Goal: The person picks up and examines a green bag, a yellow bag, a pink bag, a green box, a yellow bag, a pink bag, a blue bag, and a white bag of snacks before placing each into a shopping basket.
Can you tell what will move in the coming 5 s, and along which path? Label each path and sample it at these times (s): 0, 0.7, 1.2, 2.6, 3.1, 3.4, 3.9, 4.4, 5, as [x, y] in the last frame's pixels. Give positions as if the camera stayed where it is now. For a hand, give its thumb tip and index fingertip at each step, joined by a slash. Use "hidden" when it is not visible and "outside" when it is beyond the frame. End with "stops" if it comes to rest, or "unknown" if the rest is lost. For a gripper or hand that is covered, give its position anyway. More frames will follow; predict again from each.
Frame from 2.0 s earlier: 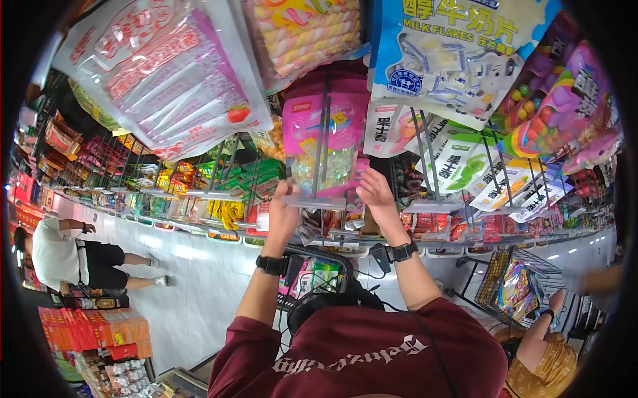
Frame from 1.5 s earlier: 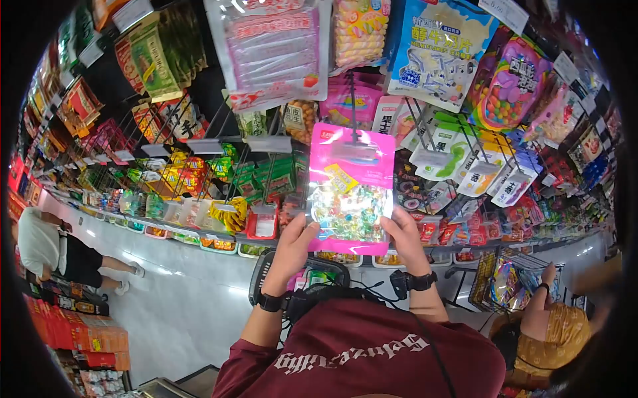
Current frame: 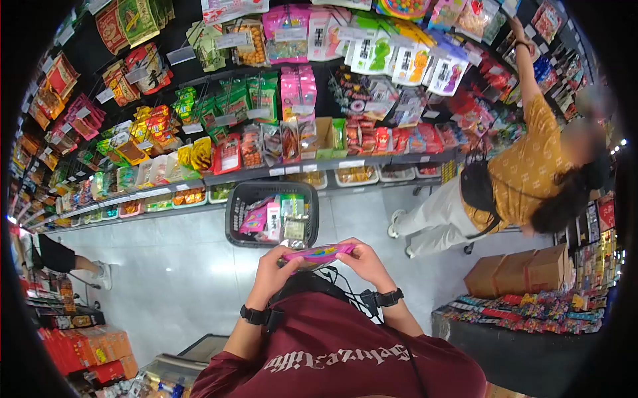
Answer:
pink candy bag with clear window: [319, 254] [309, 271] [289, 267] [279, 225] [297, 228] [299, 225] [293, 216] stops
left hand: [300, 257]/[295, 254] [285, 292]/[287, 284] [234, 281]/[238, 273] [271, 201]/[270, 198] [271, 226]/[273, 223] [258, 249]/[260, 246] [269, 259]/[270, 257] [308, 259]/[303, 255] [325, 269]/[324, 261]
right hand: [338, 256]/[337, 248] [327, 276]/[326, 269] [274, 264]/[274, 259] [304, 190]/[304, 189] [310, 204]/[309, 203] [329, 228]/[327, 226] [341, 240]/[339, 238] [368, 228]/[365, 227] [368, 232]/[364, 231]

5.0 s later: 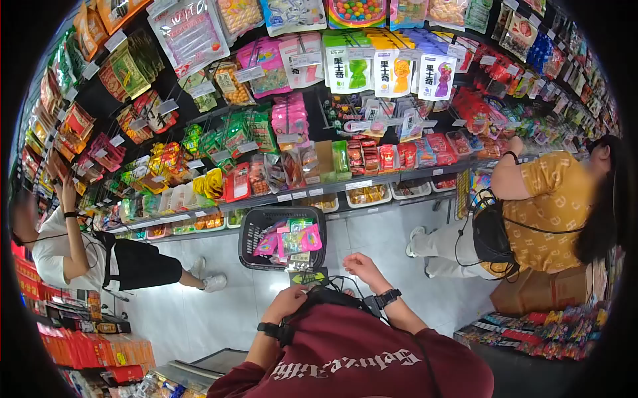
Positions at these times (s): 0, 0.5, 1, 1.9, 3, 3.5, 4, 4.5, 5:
rainbow gumball bag: [357, 11] [357, 11] [357, 11] [357, 11] [357, 11] [357, 11] [357, 11] outside outside
left hand: [304, 297]/[305, 289] [309, 287]/[313, 278] [310, 297]/[314, 291] [326, 288]/[324, 282] [292, 252]/[291, 248] [261, 98]/[264, 92] [307, 23]/[306, 15] [337, 21]/[334, 17] [336, 16]/[338, 7]
right hand: [347, 263]/[345, 261] [352, 262]/[350, 259] [332, 277]/[333, 276] [349, 275]/[345, 274] [327, 194]/[325, 194] [314, 57]/[314, 52] [355, 14]/[361, 7] [374, 19]/[389, 14] [394, 21]/[400, 17]

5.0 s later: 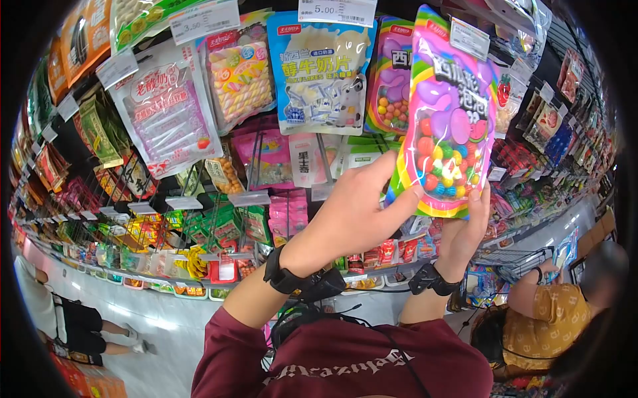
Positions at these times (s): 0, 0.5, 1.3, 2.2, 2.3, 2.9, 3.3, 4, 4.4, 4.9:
rainbow gumball bag: [449, 117] [384, 265] [321, 375] outside outside [272, 397] [271, 382] [278, 336] [261, 313] [253, 320]
left hand: [418, 196]/[418, 164] [313, 319]/[313, 300] [284, 397]/[283, 389] outside outside outside outside [229, 362]/[232, 357] [218, 366]/[221, 362] [205, 385]/[208, 382]
right hand: [474, 189]/[475, 169] [395, 297]/[395, 276] outside/[314, 394] outside outside outside outside [274, 355]/[275, 350] [280, 357]/[280, 352] [285, 374]/[286, 368]

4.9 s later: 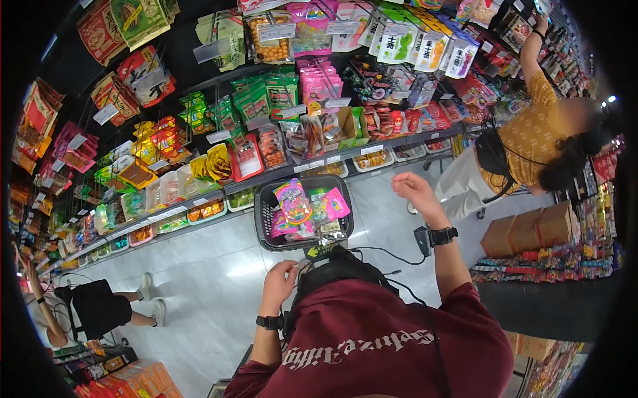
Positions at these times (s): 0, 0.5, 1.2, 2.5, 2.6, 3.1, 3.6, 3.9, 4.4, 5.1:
left hand: [294, 268]/[294, 263] [306, 279]/[306, 273] [424, 281]/[421, 273] [441, 226]/[441, 220] [437, 217]/[438, 211] [408, 208]/[405, 200] [428, 155]/[426, 152] [443, 55]/[442, 51] [438, 8]/outside outside
right hand: [397, 184]/[393, 181] [377, 231]/[372, 222] [450, 248]/[444, 245] [441, 226]/[429, 216] [435, 216]/[423, 207] [405, 206]/[398, 199] [420, 150]/[419, 149] [448, 56]/[447, 53] [456, 23]/[455, 18] [447, 13]/[454, 4]

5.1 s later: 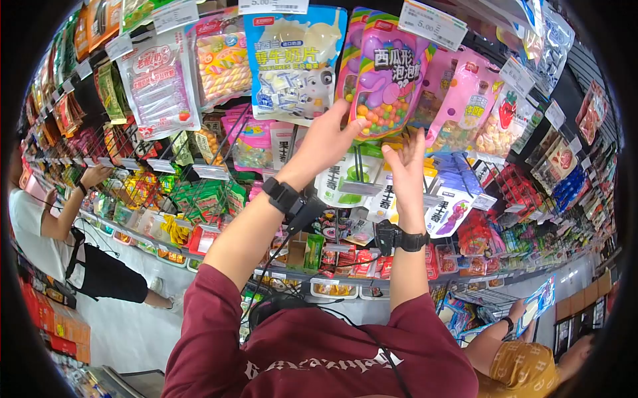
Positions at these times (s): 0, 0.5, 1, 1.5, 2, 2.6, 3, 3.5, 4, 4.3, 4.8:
rainbow gumball bag: [384, 78] [394, 100] [355, 244] [249, 326] [266, 363] outside [267, 388] [227, 348] [211, 312] [207, 304] [226, 314]
left hand: [361, 123]/[351, 113] [333, 120]/[339, 117] [265, 273]/[276, 254] [195, 332]/[200, 324] [227, 375]/[228, 372] outside outside [164, 358]/[167, 354] [148, 315]/[148, 310] [164, 302]/[166, 297] [176, 303]/[178, 301]
right hand: [385, 148]/[420, 127] [410, 184]/[411, 157] [372, 271]/[378, 247] [224, 342]/[225, 330] [259, 379]/[261, 374] outside outside [187, 355]/[185, 351] [171, 300]/[167, 294] [193, 294]/[190, 291] [201, 308]/[202, 306]

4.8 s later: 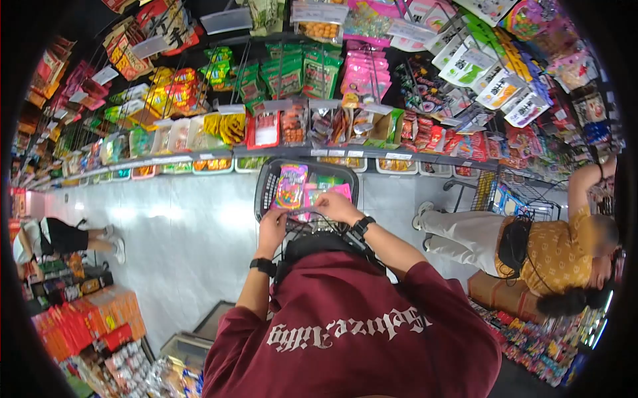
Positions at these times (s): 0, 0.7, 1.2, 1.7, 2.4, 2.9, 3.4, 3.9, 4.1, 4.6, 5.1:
rainbow gumball bag: [302, 209] [298, 199] stops
white yogurt candy bag: outside outside outside outside outside outside outside outside outside [383, 182] [386, 294]
left hand: [284, 215]/[284, 210] [272, 240]/[273, 236] [310, 277]/[309, 271] [342, 282]/[339, 274] [314, 257]/[311, 251] [288, 170]/[289, 165] outside outside outside [343, 234]/[339, 234] [374, 309]/[368, 296]
right hand: [318, 208]/[317, 206] [332, 223]/[330, 217] [391, 259]/[388, 254] [410, 266]/[406, 261] [393, 224]/[389, 220] [399, 113]/[394, 99] outside outside [522, 7]/outside [414, 210]/[404, 187] [414, 295]/[405, 281]

